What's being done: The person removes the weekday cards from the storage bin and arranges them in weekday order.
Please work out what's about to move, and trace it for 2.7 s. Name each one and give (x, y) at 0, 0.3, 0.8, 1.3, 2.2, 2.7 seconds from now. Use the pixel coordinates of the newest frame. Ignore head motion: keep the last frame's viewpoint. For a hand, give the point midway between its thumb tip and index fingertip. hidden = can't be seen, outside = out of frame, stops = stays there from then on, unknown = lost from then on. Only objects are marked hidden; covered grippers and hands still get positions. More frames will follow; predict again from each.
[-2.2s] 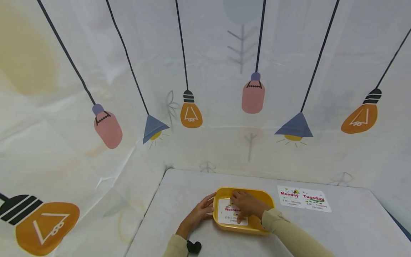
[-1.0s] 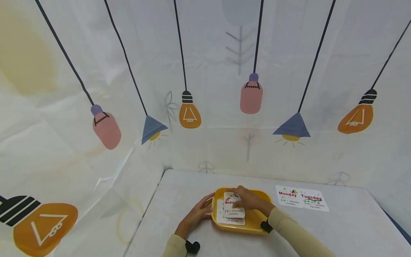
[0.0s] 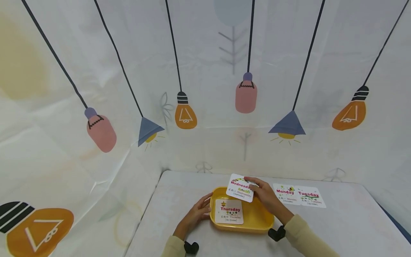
white Wednesday flashcard: (240, 188) (253, 183) (273, 181) (303, 187) (337, 198) (345, 206)
right hand: (249, 183) (262, 180) (284, 179) (314, 186) (354, 199) (362, 208)

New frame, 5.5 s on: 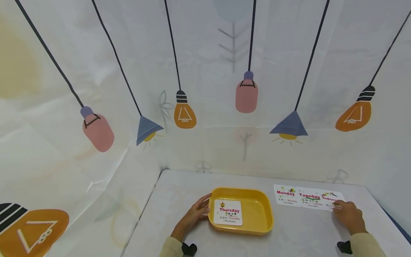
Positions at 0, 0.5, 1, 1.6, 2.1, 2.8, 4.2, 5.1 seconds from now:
right hand: (343, 210) (357, 214) (353, 212) (321, 200) (294, 197) (267, 197) (234, 202) (231, 206)

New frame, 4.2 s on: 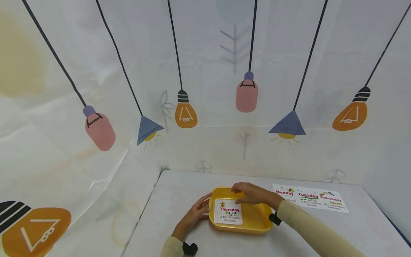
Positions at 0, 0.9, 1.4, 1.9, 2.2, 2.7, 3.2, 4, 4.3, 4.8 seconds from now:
white Thursday flashcard: (228, 212) (228, 212) (228, 212) (228, 212) (228, 212) (228, 212) (229, 208) (235, 204) (240, 201) (256, 196)
right hand: (235, 201) (231, 205) (230, 209) (232, 215) (232, 215) (230, 210) (227, 200) (234, 201) (240, 197) (258, 195)

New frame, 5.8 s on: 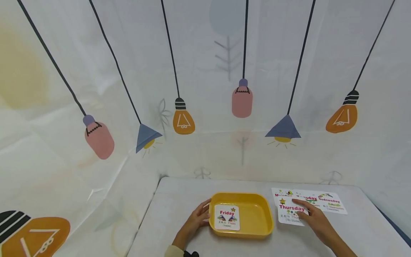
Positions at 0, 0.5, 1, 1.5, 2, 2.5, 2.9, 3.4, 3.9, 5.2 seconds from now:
white Thursday flashcard: (292, 211) (294, 226) stops
right hand: (298, 210) (297, 227) (297, 233) (298, 234) (299, 232) (304, 226) (301, 228) (300, 235) (300, 234) (261, 202)

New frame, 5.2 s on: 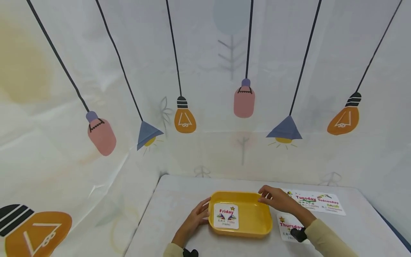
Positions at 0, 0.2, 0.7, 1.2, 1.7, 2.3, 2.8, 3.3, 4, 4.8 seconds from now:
white Friday flashcard: (226, 216) (226, 216) (226, 216) (226, 216) (226, 216) (226, 216) (226, 216) (227, 216) (236, 201) (254, 200)
right hand: (260, 201) (249, 203) (232, 206) (230, 216) (229, 219) (229, 218) (228, 218) (228, 212) (240, 197) (259, 194)

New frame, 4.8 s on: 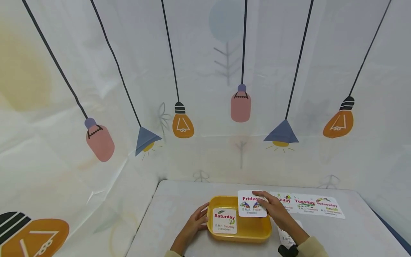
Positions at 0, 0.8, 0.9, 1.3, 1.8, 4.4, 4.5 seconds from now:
white Friday flashcard: (252, 203) (303, 217) (309, 218) (321, 229) (319, 232) stops
right hand: (257, 197) (311, 214) (317, 215) (330, 227) (326, 231) (324, 237) (322, 233)

